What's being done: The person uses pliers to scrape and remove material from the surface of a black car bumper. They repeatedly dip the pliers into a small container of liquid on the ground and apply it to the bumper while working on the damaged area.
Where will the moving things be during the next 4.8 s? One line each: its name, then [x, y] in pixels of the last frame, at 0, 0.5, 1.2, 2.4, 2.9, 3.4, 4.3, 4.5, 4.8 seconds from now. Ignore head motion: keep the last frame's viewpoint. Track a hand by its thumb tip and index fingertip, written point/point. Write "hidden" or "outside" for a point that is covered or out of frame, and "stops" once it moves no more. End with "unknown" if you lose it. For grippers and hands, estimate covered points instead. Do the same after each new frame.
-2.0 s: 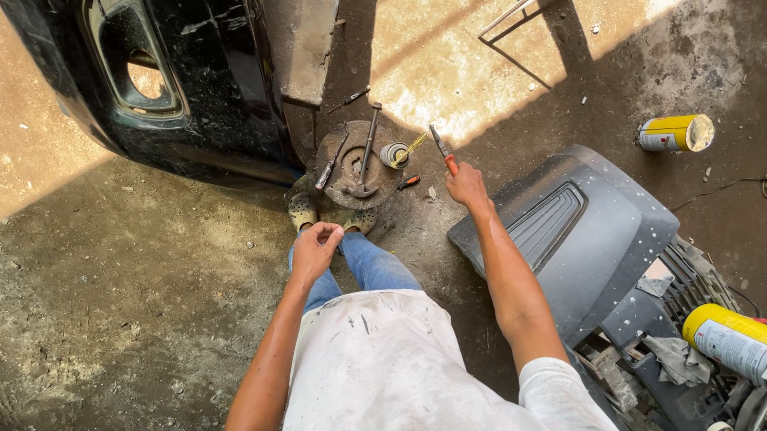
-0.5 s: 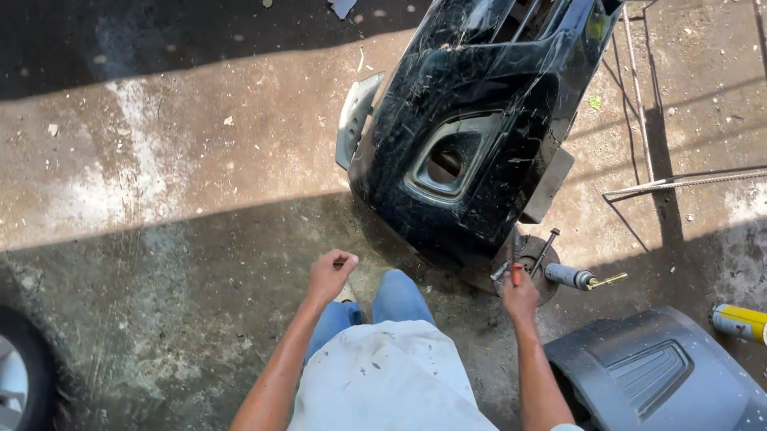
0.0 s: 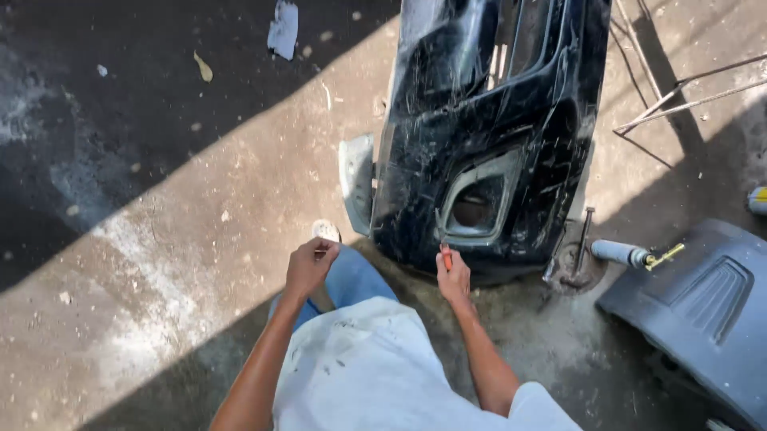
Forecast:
orange-handled needle-nose pliers: [446, 253] [401, 186] [400, 164] [403, 171] stops
left hand: [334, 260]/[330, 259] [324, 187]/[320, 189] [282, 175]/[281, 178] [271, 168]/[269, 170] [268, 166]/[265, 168] stops
right hand: [440, 255]/[444, 253] [399, 185]/[406, 186] [394, 167]/[401, 171] [401, 175]/[408, 179] [399, 179]/[407, 181] [397, 186]/[408, 185] [396, 189]/[407, 185] [395, 188]/[408, 186] [394, 186]/[409, 180]

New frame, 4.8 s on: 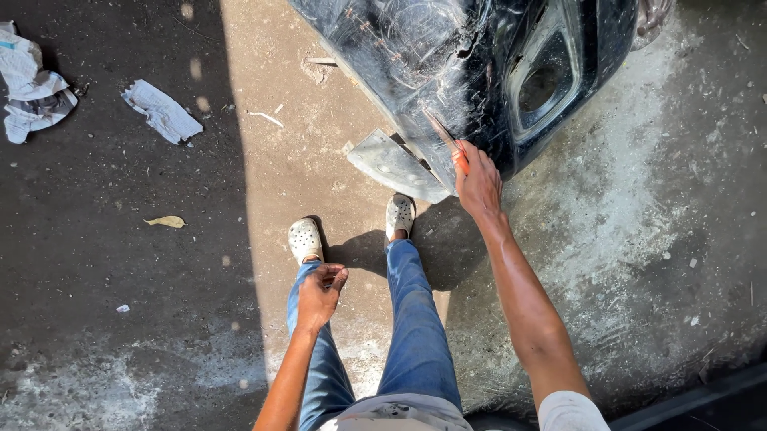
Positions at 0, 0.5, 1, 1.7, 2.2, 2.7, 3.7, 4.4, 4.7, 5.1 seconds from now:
orange-handled needle-nose pliers: [452, 145] [450, 143] [448, 144] [448, 144] [488, 235] [590, 296] outside outside outside outside
left hand: [345, 271]/[341, 269] [340, 273]/[336, 272] [335, 274]/[331, 272] [331, 276]/[327, 274] [379, 272]/[372, 271] [559, 267]/[543, 265] outside/[760, 191] outside outside outside
right hand: [457, 162]/[463, 142] [455, 160]/[463, 143] [450, 163]/[457, 149] [451, 166]/[458, 150] [488, 250]/[486, 236] [584, 311]/[577, 298] outside outside outside outside

